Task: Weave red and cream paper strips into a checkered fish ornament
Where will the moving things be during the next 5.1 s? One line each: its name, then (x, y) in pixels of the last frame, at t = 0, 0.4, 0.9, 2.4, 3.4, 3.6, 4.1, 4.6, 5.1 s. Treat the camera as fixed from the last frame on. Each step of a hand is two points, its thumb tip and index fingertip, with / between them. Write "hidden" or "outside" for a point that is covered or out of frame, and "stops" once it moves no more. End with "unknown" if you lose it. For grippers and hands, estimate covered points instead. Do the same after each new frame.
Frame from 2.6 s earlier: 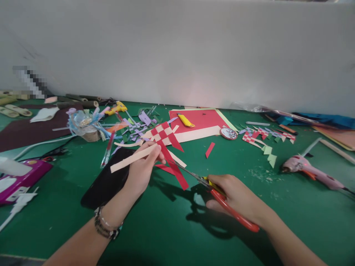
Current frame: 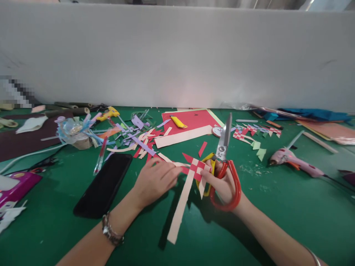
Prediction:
red and cream woven paper fish: (197, 169) (199, 168) (198, 170) (198, 168) (189, 158) (186, 156) (156, 131) (161, 136) (162, 136)
scissors with red and yellow handles: (220, 161) (222, 161) (220, 162) (211, 151) (217, 157) (215, 155) (211, 170) (209, 174) (208, 175)
left hand: (175, 173)/(181, 174) (160, 157)/(164, 154) (159, 154)/(160, 159) (193, 171)/(189, 179) (184, 167)/(183, 174) (182, 167)/(180, 174) (151, 144)/(149, 158) (155, 148)/(158, 155) (155, 148)/(161, 153)
right hand: (199, 169)/(210, 173) (201, 168)/(212, 173) (200, 169)/(210, 174) (199, 166)/(208, 166) (198, 167)/(211, 167) (201, 164)/(212, 169) (204, 187)/(219, 180) (202, 192)/(217, 185) (204, 194)/(219, 186)

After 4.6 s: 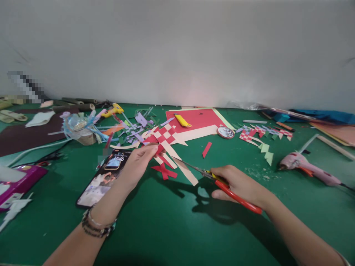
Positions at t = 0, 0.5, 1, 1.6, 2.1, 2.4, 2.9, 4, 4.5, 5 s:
left hand: (158, 147)/(161, 155) (158, 148)/(164, 153) (158, 147)/(166, 152) (156, 148)/(161, 154) (157, 148)/(164, 156) (157, 148)/(164, 155) (158, 149)/(163, 157) (158, 148)/(166, 155) (157, 146)/(163, 153) (165, 152)/(165, 154)
right hand: (206, 196)/(222, 188) (208, 198)/(224, 190) (210, 200)/(225, 192) (210, 199)/(227, 192) (208, 195)/(228, 192) (207, 193)/(228, 192) (211, 201)/(224, 190) (203, 195)/(222, 184) (203, 187)/(221, 185) (213, 169)/(216, 170)

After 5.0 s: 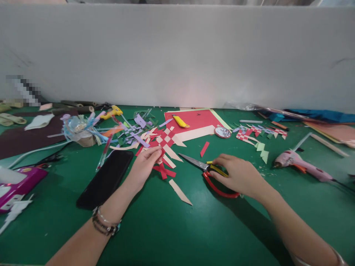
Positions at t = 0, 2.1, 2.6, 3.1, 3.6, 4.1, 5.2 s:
red and cream woven paper fish: (164, 139) (206, 157) (196, 157) (182, 142) (183, 139) (187, 138) (178, 156)
left hand: (163, 151)/(163, 153) (175, 192)/(167, 177) (192, 158)/(190, 170) (168, 140)/(178, 151) (173, 151)/(175, 161) (170, 154)/(173, 161) (176, 158)/(176, 162)
right hand: (210, 167)/(213, 168) (214, 161)/(204, 153) (197, 146)/(203, 155) (186, 141)/(197, 149) (185, 136)/(188, 146) (189, 136)/(196, 144) (180, 151)/(182, 158)

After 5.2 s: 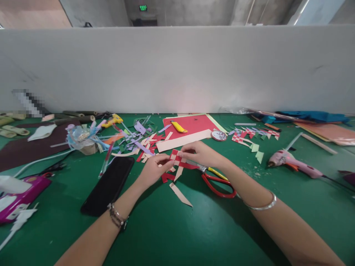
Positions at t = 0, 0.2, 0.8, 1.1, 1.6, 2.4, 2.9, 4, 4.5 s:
red and cream woven paper fish: (177, 159) (174, 154) (172, 151) (173, 153) (172, 155) (174, 158) (175, 151) (176, 155) (177, 155)
left hand: (176, 161)/(175, 165) (173, 158)/(174, 162) (167, 152)/(169, 154) (167, 153)/(170, 157) (172, 157)/(172, 158) (168, 161)/(170, 166) (166, 152)/(166, 144) (171, 156)/(172, 163) (172, 156)/(171, 165)
right hand: (179, 154)/(181, 161) (179, 154)/(181, 156) (178, 151)/(177, 153) (178, 151)/(178, 154) (181, 151)/(180, 151) (181, 144)/(182, 156) (175, 155)/(175, 158) (174, 166)/(172, 150) (175, 165)/(173, 151)

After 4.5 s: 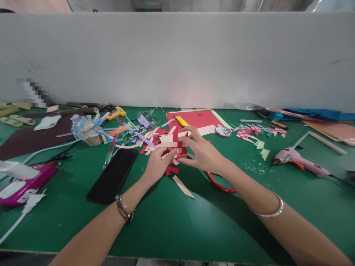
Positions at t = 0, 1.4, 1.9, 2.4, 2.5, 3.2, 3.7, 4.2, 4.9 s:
red and cream woven paper fish: (181, 149) (201, 127) (203, 146) (187, 148) (185, 148) (187, 153) (182, 153) (180, 154) (173, 150)
left hand: (176, 149)/(175, 158) (193, 211)/(195, 184) (175, 159)/(174, 148) (187, 147)/(179, 155) (184, 146)/(177, 154) (186, 153)/(181, 158) (180, 152)/(175, 158) (180, 152)/(174, 159) (172, 147)/(167, 150)
right hand: (179, 158)/(177, 144) (209, 124)/(205, 128) (202, 139)/(197, 140) (200, 150)/(206, 156) (204, 147)/(209, 153) (196, 148)/(204, 155) (207, 137)/(212, 144) (209, 142)/(211, 142) (207, 143)/(206, 145)

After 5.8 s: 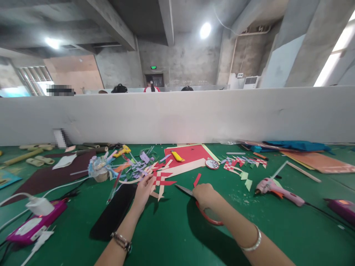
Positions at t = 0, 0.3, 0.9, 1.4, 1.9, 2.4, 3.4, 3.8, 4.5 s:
red and cream woven paper fish: (159, 178) (159, 180) (155, 181) (160, 183) (165, 187) (171, 191) (173, 203) (172, 202) (172, 208)
scissors with red and yellow handles: (196, 196) (197, 197) (199, 197) (195, 190) (194, 187) (200, 194) stops
left hand: (158, 176)/(157, 178) (157, 177)/(157, 176) (158, 175)/(157, 177) (160, 177)/(159, 179) (167, 183)/(165, 183) (172, 187)/(169, 190) (176, 190)/(168, 201) (176, 189)/(165, 201) (176, 191)/(164, 204)
right hand: (202, 213)/(195, 205) (201, 211)/(196, 200) (208, 206)/(202, 200) (199, 197)/(200, 193) (189, 184)/(190, 183) (175, 183)/(175, 191) (172, 195)/(175, 201) (172, 194)/(177, 200) (172, 204)/(177, 209)

